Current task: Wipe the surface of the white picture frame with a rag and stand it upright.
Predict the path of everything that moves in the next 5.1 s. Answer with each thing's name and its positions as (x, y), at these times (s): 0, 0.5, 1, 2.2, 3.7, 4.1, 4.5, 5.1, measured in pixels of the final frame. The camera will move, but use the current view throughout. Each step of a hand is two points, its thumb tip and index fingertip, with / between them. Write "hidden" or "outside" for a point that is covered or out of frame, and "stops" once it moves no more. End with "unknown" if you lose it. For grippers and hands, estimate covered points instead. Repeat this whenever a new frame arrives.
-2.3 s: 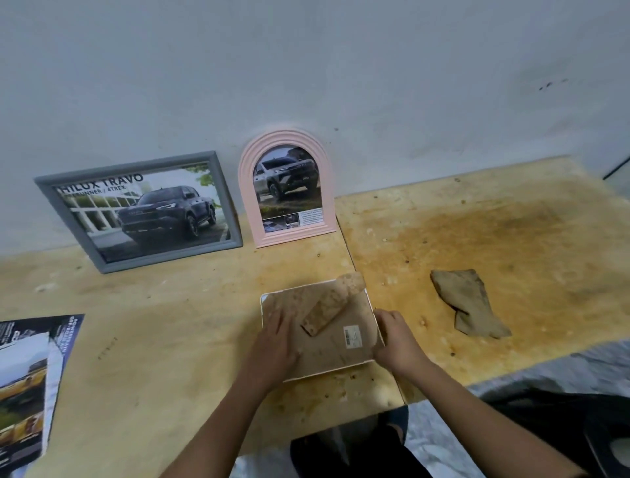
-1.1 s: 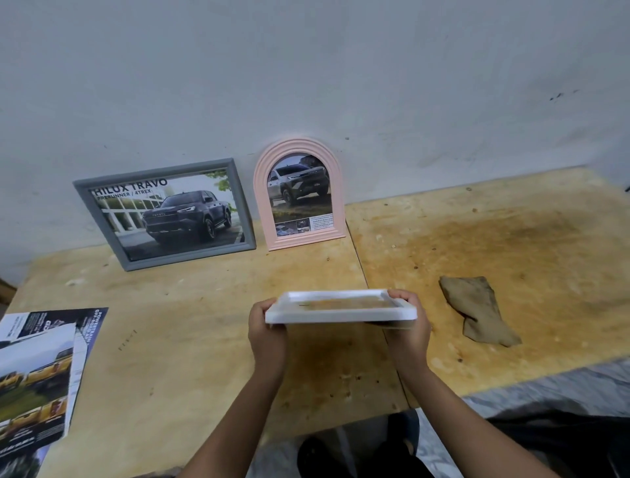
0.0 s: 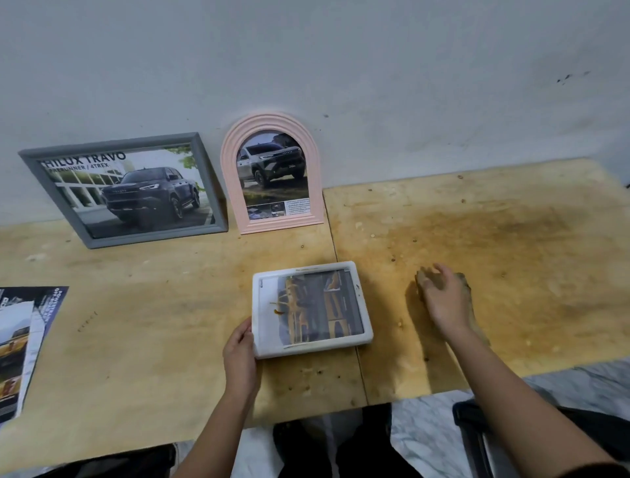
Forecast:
white picture frame: (310, 309) (312, 308) (314, 309) (315, 308) (290, 294) stops
brown rag: (453, 301) (453, 285) (403, 277) (303, 282) (248, 306) (269, 315) (272, 320) (299, 338)
left hand: (254, 334)/(257, 319) (255, 335)/(253, 319) (255, 336)/(255, 322) (257, 339)/(254, 323) (261, 357)/(260, 348) (225, 299)/(227, 303) (231, 301)/(230, 303) (232, 301)/(228, 302)
right hand: (426, 275)/(437, 262) (467, 282)/(453, 288) (413, 254)/(396, 259) (287, 291)/(282, 261) (236, 326)/(229, 316) (238, 321)/(230, 310) (242, 342)/(230, 324) (277, 372)/(261, 354)

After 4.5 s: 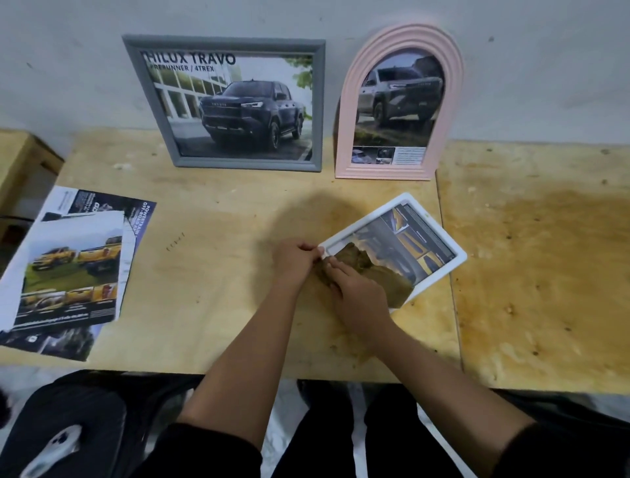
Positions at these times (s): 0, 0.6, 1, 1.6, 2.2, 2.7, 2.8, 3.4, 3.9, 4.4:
white picture frame: (392, 253) (392, 252) (394, 251) (392, 256) (390, 257) (391, 266) stops
brown rag: (372, 278) (403, 303) (414, 308) (425, 277) (503, 250) (477, 256) (474, 253) (458, 224) (441, 234) (399, 247)
left hand: (324, 249)/(321, 250) (324, 249)/(320, 249) (346, 261)/(324, 254) (344, 270)/(323, 259) stops
right hand: (333, 293)/(323, 272) (371, 332)/(356, 311) (371, 335)/(360, 326) (423, 303)/(404, 296) (487, 257)/(469, 248) (449, 276)/(438, 254) (446, 272)/(437, 250) (434, 239)/(418, 205) (412, 251)/(390, 229) (390, 263)/(382, 234)

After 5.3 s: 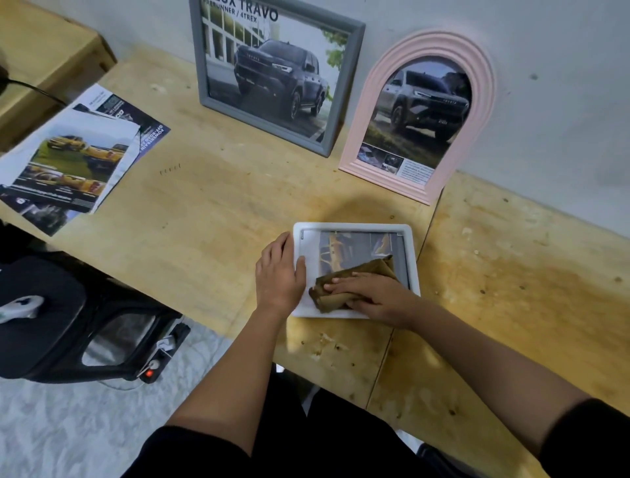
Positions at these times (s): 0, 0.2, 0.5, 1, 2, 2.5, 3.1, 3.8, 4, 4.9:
white picture frame: (355, 269) (354, 271) (354, 270) (352, 271) (355, 271) (358, 272) (361, 274) (415, 246) (436, 257) (547, 216)
brown rag: (354, 283) (375, 289) (367, 237) (379, 291) (499, 306) (504, 323) stops
left hand: (301, 256)/(290, 235) (302, 256)/(289, 235) (302, 255)/(290, 234) (300, 256)/(290, 234) (302, 255)/(294, 234) (294, 287)/(282, 270) (295, 284)/(295, 267) (326, 197)/(325, 213) (361, 170)/(357, 189) (561, 105)/(552, 115)
right hand: (348, 300)/(326, 284) (372, 296)/(361, 295) (371, 248)/(358, 225) (376, 294)/(368, 295) (472, 314)/(491, 285) (420, 290)/(424, 276) (414, 316)/(406, 296) (478, 268)/(486, 249) (522, 267)/(510, 258) (560, 223)/(548, 228)

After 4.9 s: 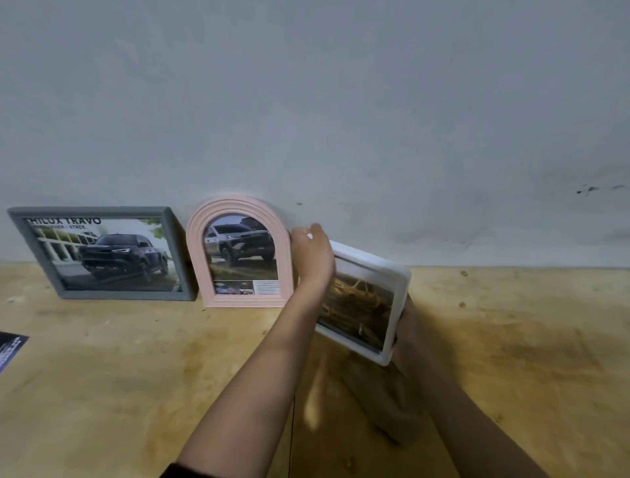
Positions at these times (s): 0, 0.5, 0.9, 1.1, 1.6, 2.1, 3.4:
white picture frame: (351, 298) (375, 280) (370, 289) stops
brown rag: (384, 396) (384, 396) (384, 396) (384, 396) (379, 392) (366, 430) (194, 433)
left hand: (313, 224)/(316, 228) (335, 249)/(341, 253) (326, 277)/(337, 285) (327, 294)/(333, 303) (358, 376)/(338, 356) (344, 415)/(336, 413) (166, 423)/(174, 404)
right hand: (377, 291)/(369, 300) (436, 272)/(402, 278) (414, 296)/(404, 297) (413, 304)/(401, 307) (399, 395)/(417, 388) (385, 430)/(385, 419) (221, 428)/(236, 410)

